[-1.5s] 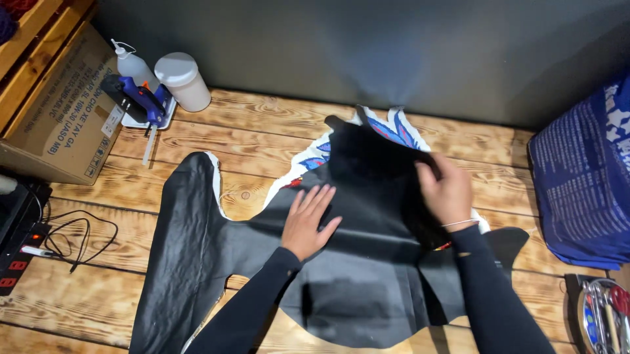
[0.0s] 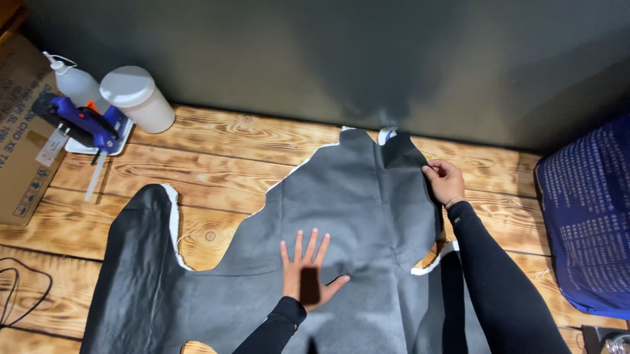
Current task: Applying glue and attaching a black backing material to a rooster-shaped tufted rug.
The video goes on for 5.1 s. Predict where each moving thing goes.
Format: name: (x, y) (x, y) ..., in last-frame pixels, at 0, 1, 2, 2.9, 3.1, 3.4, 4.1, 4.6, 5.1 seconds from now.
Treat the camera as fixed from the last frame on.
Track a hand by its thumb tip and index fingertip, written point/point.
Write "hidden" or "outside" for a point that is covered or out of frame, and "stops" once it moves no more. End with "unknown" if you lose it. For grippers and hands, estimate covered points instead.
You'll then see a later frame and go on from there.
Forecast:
black backing sheet: (330, 261) (346, 254) (342, 250) (348, 259) stops
left hand: (346, 280)/(324, 234) (379, 249)/(352, 207) (391, 221)/(381, 185) (394, 197)/(372, 155) (392, 193)/(372, 153) (392, 190)/(372, 153) (393, 189)/(372, 153) (391, 190)/(371, 154) (366, 156)/(356, 134)
right hand: (424, 168)/(428, 166) (406, 144)/(406, 142) (400, 137)/(403, 136) (383, 173)/(386, 154) (380, 167)/(388, 149) (375, 149)/(388, 132) (376, 147)/(389, 133) (374, 148)/(391, 133) (376, 173)/(386, 151)

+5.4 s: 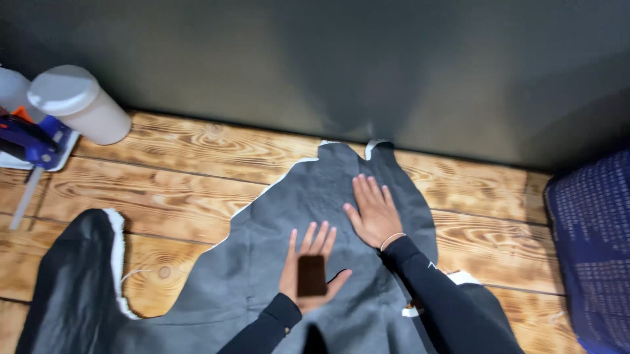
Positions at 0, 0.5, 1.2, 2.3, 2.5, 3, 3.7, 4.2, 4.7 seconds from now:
left hand: (351, 266)/(333, 222) (296, 216)/(283, 186) (250, 294)/(238, 262) outside/(85, 349) outside/(87, 348) outside/(134, 350) outside outside/(266, 353) outside/(278, 346)
right hand: (345, 204)/(355, 176) (324, 204)/(336, 175) (259, 298)/(264, 262) outside/(155, 345) outside outside outside outside outside

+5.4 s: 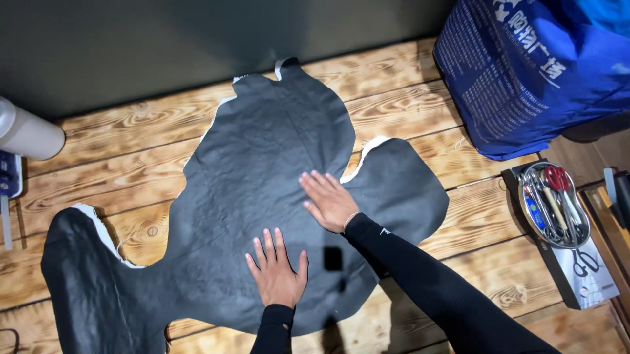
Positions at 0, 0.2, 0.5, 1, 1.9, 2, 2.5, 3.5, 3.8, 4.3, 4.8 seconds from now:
left hand: (302, 252)/(274, 230) (303, 251)/(274, 230) (302, 254)/(273, 231) (305, 257)/(274, 234) (355, 264)/(313, 225) (359, 269)/(324, 225) (354, 268)/(328, 227) (304, 256)/(279, 228) (216, 248)/(184, 230) (210, 256)/(170, 235) (211, 257)/(173, 231)
right hand: (303, 210)/(297, 183) (322, 250)/(310, 223) (360, 213)/(352, 187) (380, 171)/(381, 147) (396, 203)/(395, 176) (408, 189)/(411, 165) (366, 188)/(369, 160) (314, 261)/(311, 225) (302, 263)/(299, 227) (269, 216)/(275, 181) (282, 138)/(290, 115)

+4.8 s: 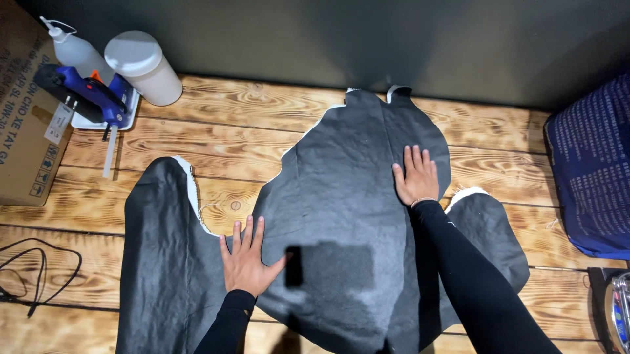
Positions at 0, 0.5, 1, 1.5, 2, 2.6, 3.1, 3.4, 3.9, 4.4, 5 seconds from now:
black backing sheet: (340, 226) (340, 226) (340, 226) (340, 226) (340, 226) (340, 226) (340, 221) (342, 217) (343, 216) (346, 213) (364, 198)
rooster-shaped tufted rug: (192, 192) (192, 192) (192, 192) (192, 192) (192, 192) (192, 192) (392, 90) (400, 89) (404, 86) (405, 82) (405, 75)
left hand: (285, 256)/(261, 216) (320, 240)/(298, 203) (329, 172)/(318, 150) (337, 164)/(331, 139) (345, 172)/(332, 142) (347, 172)/(332, 141) (347, 173)/(332, 142) (348, 173)/(332, 142) (349, 173)/(333, 142) (350, 172)/(334, 140) (407, 85)/(404, 84)
right hand: (393, 166)/(406, 146) (339, 170)/(336, 148) (340, 166)/(343, 144) (335, 133)/(340, 114) (345, 121)/(354, 104) (364, 112)/(374, 104) (400, 103)/(403, 100) (405, 98)/(401, 91) (413, 89)/(403, 94) (412, 88)/(406, 87) (412, 79)/(407, 78)

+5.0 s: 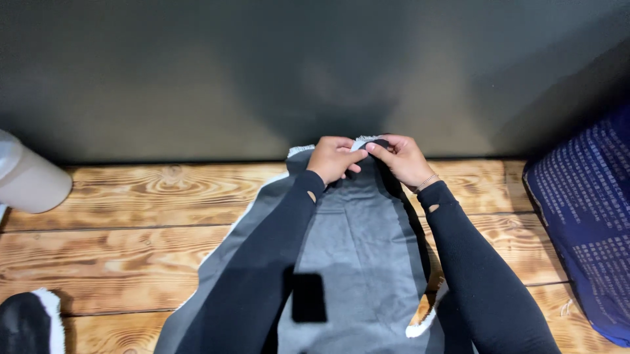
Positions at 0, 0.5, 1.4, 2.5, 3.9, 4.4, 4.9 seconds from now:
black backing sheet: (330, 315) (336, 314) (339, 316) (343, 318) (343, 318) (344, 320) (322, 331)
rooster-shaped tufted rug: (360, 142) (360, 142) (361, 140) (363, 144) (364, 150) (370, 153) (347, 208)
left hand: (365, 153)/(361, 150) (365, 152)/(363, 151) (362, 143)/(359, 147) (360, 157)/(357, 152) (364, 156)/(364, 156) (367, 155)/(368, 156) (332, 236)/(336, 230)
right hand: (370, 147)/(364, 144) (370, 144)/(363, 141) (370, 143)/(365, 142) (365, 151)/(362, 146) (368, 166)/(366, 161) (377, 165)/(380, 161) (377, 223)/(377, 210)

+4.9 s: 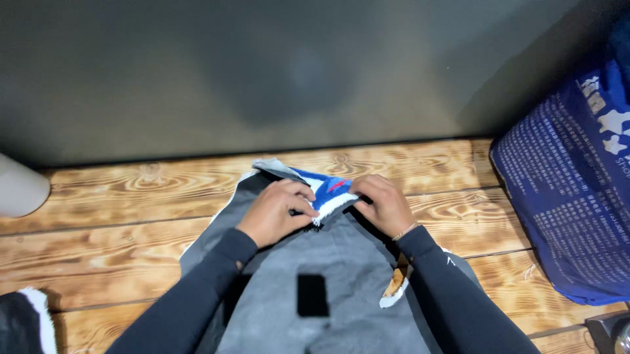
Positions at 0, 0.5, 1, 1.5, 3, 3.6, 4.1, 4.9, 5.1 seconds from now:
black backing sheet: (310, 313) (290, 326) (281, 330) (282, 309) (282, 309) (289, 307) outside (290, 320) (288, 323)
rooster-shaped tufted rug: (327, 192) (322, 209) (318, 210) (45, 338) (45, 338) (73, 309) outside outside outside
left hand: (311, 219)/(315, 213) (299, 228)/(310, 222) (300, 240)/(303, 236) (287, 283)/(263, 238) outside outside outside outside outside
right hand: (356, 204)/(355, 190) (352, 230)/(352, 219) (349, 225)/(355, 213) (279, 231)/(281, 200) outside/(310, 336) outside/(333, 347) outside outside outside

